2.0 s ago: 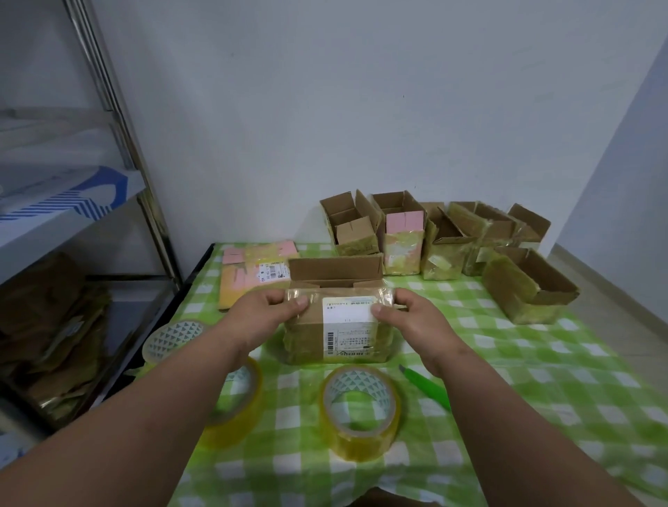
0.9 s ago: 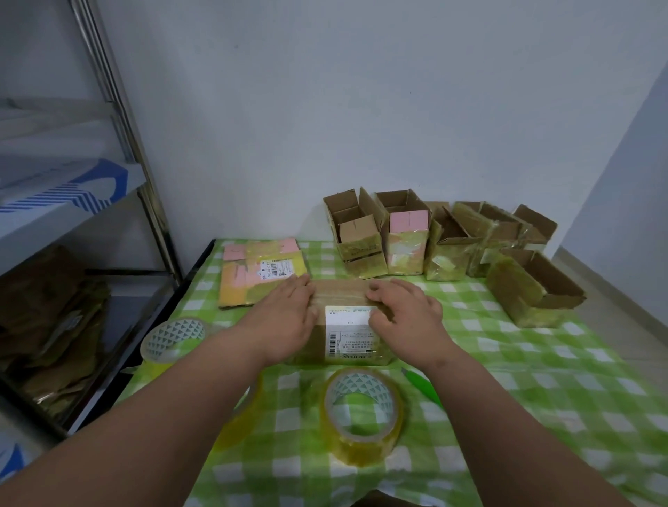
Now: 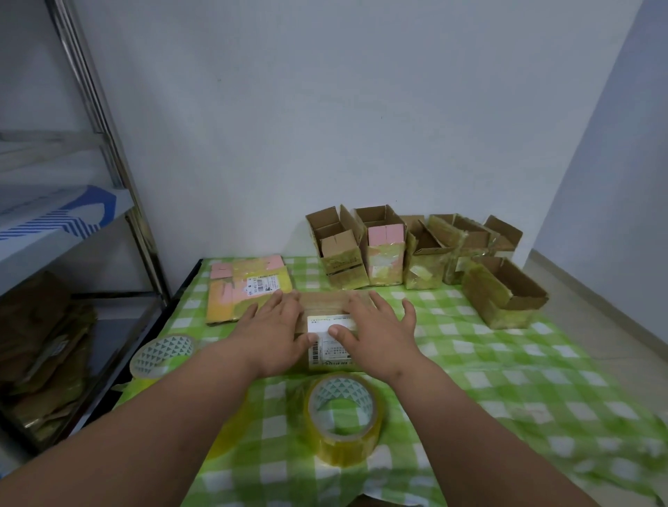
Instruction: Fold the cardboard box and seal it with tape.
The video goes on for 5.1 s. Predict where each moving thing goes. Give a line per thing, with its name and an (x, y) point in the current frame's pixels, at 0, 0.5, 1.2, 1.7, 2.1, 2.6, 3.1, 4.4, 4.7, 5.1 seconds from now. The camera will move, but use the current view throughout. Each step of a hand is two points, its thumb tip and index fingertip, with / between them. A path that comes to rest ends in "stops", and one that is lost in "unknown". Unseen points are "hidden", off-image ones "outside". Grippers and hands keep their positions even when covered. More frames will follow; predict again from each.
yellowish packing tape roll: (342, 418) (342, 418) (343, 415) (341, 400) (333, 377) (347, 336) (350, 303) (425, 305) (420, 318) (402, 338)
left hand: (315, 331)/(302, 300) (293, 330)/(291, 284) (287, 391)/(292, 349) (308, 367)/(311, 367) (304, 340)/(303, 345) (292, 295)/(302, 305) (279, 262)/(277, 266) (257, 287)/(256, 286) (257, 298)/(256, 297) (271, 306)/(272, 313)
right hand: (331, 322)/(341, 300) (364, 333)/(364, 312) (322, 441)/(324, 424) (332, 420)/(334, 421) (324, 392)/(323, 387) (341, 323)/(364, 346) (365, 291)/(366, 297) (396, 276)/(423, 285) (391, 287)/(412, 303) (374, 300)/(383, 298)

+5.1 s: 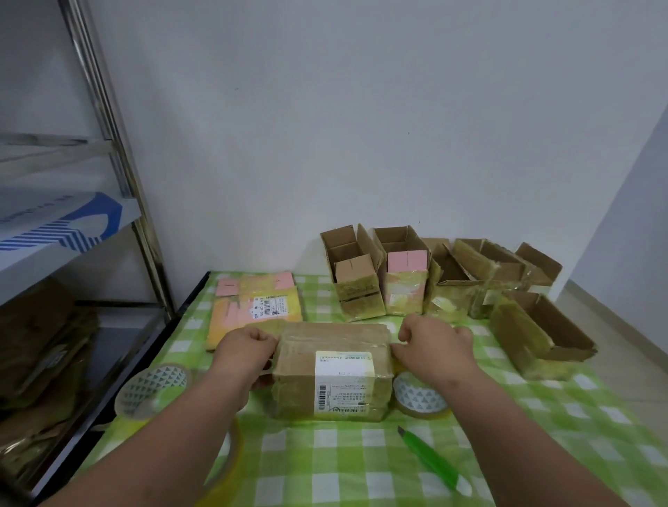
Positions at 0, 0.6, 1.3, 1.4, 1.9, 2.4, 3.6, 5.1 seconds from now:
brown cardboard box with white label: (333, 371) (331, 378) (331, 377) (331, 378) (332, 374) (312, 382) (339, 368) (338, 362)
yellowish packing tape roll: (422, 388) (420, 392) (414, 392) (417, 390) (416, 386) (370, 467) (355, 472) (356, 484)
left hand: (275, 339)/(276, 348) (268, 349)/(277, 351) (290, 340)/(283, 337) (288, 339)/(277, 338) (291, 343)/(288, 334) (277, 337)/(258, 320) (339, 384)/(348, 360) (330, 375)/(308, 393)
right hand: (391, 339)/(401, 338) (393, 353)/(380, 351) (400, 375)/(378, 360) (400, 372)/(377, 354) (414, 373)/(380, 343) (346, 445)/(358, 404) (349, 476)/(361, 437) (353, 473)/(350, 476)

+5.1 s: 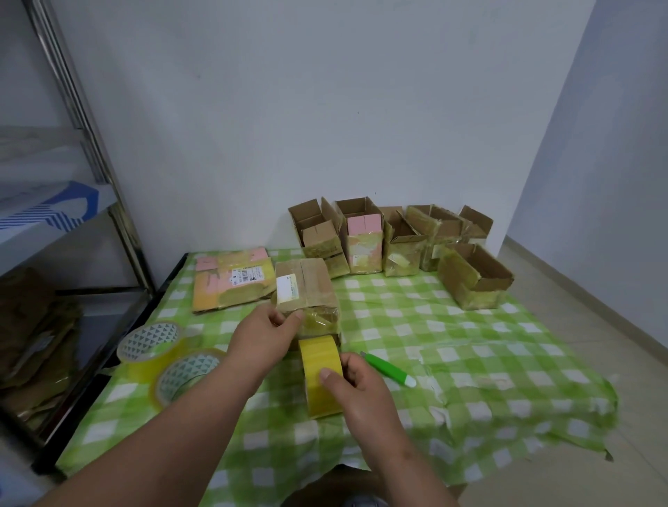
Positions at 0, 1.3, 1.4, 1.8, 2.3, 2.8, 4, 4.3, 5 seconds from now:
green utility knife: (387, 369) (382, 343) (383, 335) (362, 313) (322, 322) (309, 325) (347, 334) (370, 347) (378, 354)
left hand: (300, 308)/(283, 325) (315, 331)/(305, 336) (314, 331)/(305, 336) (318, 338)/(308, 338) (318, 338)/(311, 342) (317, 337)/(307, 342) (313, 340)/(300, 338) (316, 338)/(304, 337) (323, 348)/(309, 343)
right hand: (320, 369)/(318, 370) (385, 345)/(380, 336) (383, 336)/(379, 328) (354, 315)/(359, 310) (325, 323)/(325, 318) (318, 319)/(320, 326) (358, 331)/(360, 338) (379, 348)/(375, 349) (323, 337)/(323, 337)

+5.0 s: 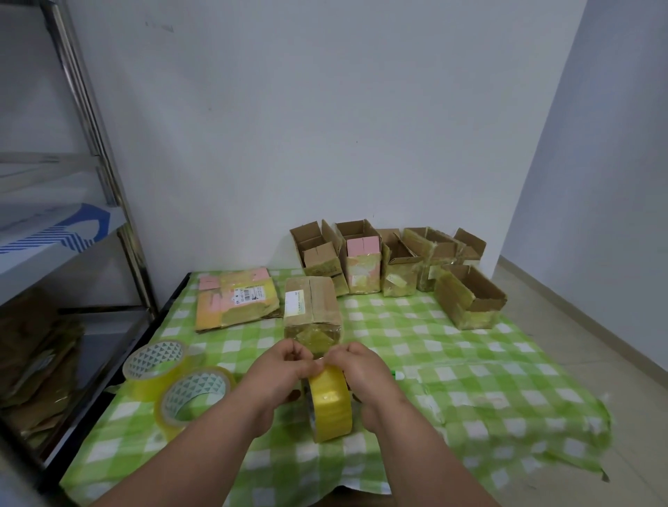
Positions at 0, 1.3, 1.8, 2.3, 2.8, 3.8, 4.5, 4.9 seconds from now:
yellowish packing tape roll: (328, 401) (327, 377) (344, 387) (375, 383) (394, 349) (377, 342) (363, 346) (361, 349)
left hand: (325, 366)/(311, 361) (305, 317)/(307, 329) (293, 314)/(300, 327) (250, 311)/(250, 310) (260, 300)/(256, 308) (280, 332)/(278, 348) (273, 329)/(289, 313) (289, 330)/(291, 308)
right hand: (324, 355)/(325, 356) (302, 367)/(316, 321) (317, 352)/(336, 336) (351, 338)/(384, 354) (374, 309)/(390, 328) (358, 306)/(362, 312) (337, 329)/(354, 340) (331, 328)/(352, 341)

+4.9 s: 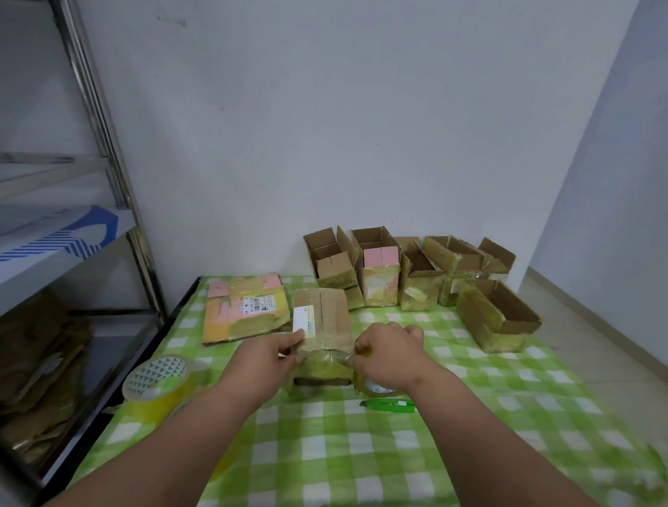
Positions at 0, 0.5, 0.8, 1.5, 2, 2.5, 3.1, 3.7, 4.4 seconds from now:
brown cardboard box with white label: (323, 336) (326, 336) (328, 335) (330, 334) (331, 336) (330, 338) (331, 342) (334, 349) (325, 357)
yellowish packing tape roll: (378, 376) (368, 381) (373, 385) hidden hidden (393, 372) (382, 373) (336, 411) (316, 422)
left hand: (300, 350)/(302, 325) (306, 344)/(305, 322) (315, 341)/(310, 333) (311, 351)/(309, 331) (301, 348)/(309, 326) (317, 347)/(309, 340) (298, 346)/(304, 326) (323, 356)/(299, 319) (304, 346)/(308, 327)
right hand: (345, 351)/(368, 367) (343, 344)/(363, 358) (342, 340)/(372, 368) (338, 347)/(367, 363) (348, 352)/(364, 359) (331, 348)/(364, 361) (365, 377)/(358, 341) (324, 390)/(316, 359) (314, 414)/(307, 408)

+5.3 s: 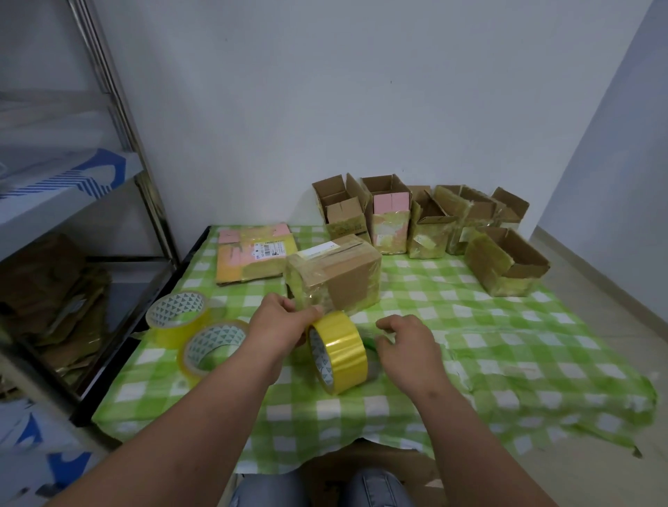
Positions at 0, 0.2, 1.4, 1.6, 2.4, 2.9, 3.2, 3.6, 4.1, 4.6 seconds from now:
brown cardboard box with white label: (334, 278) (334, 278) (334, 278) (334, 278) (334, 278) (334, 278) (314, 256) (319, 266) (326, 262) (323, 270)
yellowish packing tape roll: (337, 351) (339, 352) (336, 350) (337, 350) (337, 351) (336, 352) (336, 355) (356, 348) (376, 317) (370, 330)
green utility knife: (371, 342) (378, 347) (314, 293) (311, 297) (359, 313) hidden hidden hidden hidden hidden
left hand: (322, 304)/(296, 309) (328, 305)/(315, 321) (313, 308)/(316, 314) (314, 310)/(316, 314) (319, 310)/(312, 317) (316, 307)/(313, 319) (318, 290)/(300, 253) (307, 293)/(306, 264) (293, 290)/(306, 263) (290, 264)/(269, 248)
right hand: (377, 333)/(374, 322) (379, 345)/(375, 333) (333, 296)/(322, 293) (332, 298)/(320, 296) (380, 323)/(359, 305) (315, 313)/(317, 313) (320, 313)/(319, 314) (350, 307)/(351, 310) (369, 280)/(367, 284) (359, 288)/(369, 293)

